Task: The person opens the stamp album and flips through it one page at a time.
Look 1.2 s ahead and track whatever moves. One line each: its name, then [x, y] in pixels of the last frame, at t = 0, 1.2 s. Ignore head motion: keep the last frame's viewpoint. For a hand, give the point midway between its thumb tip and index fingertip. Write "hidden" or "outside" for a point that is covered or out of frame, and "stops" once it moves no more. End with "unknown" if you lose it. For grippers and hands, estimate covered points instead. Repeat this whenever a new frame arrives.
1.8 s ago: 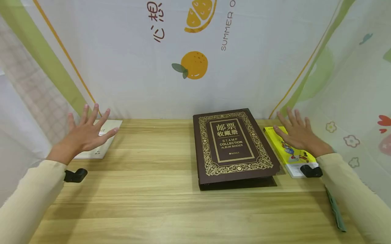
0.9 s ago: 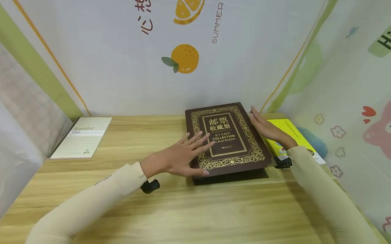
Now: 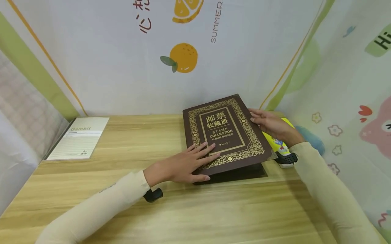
brown stamp album: [225, 136] [211, 135]
left hand: [215, 167] [239, 134]
right hand: [250, 112] [217, 81]

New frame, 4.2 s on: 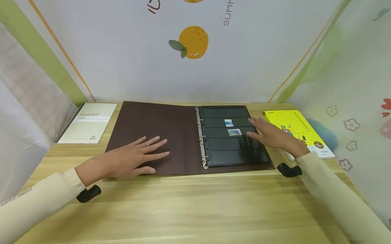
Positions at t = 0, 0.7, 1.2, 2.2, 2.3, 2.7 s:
black album page with two blue stamps: [232, 135] [231, 136] [231, 133] [229, 122] [229, 120] hidden
left hand: [161, 163] [166, 170] stops
right hand: [248, 128] [246, 117] [246, 104] unknown

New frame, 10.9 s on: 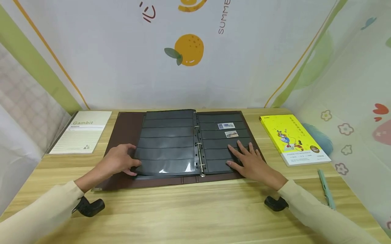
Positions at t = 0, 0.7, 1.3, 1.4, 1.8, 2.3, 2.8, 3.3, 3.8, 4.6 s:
black album page with two wide stamps: [229, 142] [229, 142] [229, 142] [229, 142] [228, 141] [227, 141] [226, 140] [226, 138] [218, 124] hidden
left hand: [137, 156] [173, 155] stops

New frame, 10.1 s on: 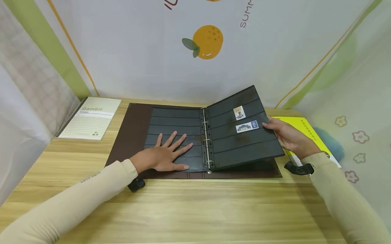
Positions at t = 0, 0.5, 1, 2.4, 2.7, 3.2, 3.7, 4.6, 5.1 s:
black album page with tan and white-blue stamps: hidden hidden [236, 121] [176, 135] stops
left hand: [190, 156] [190, 156] [209, 145] [144, 140] [140, 156] [144, 161] [199, 153] stops

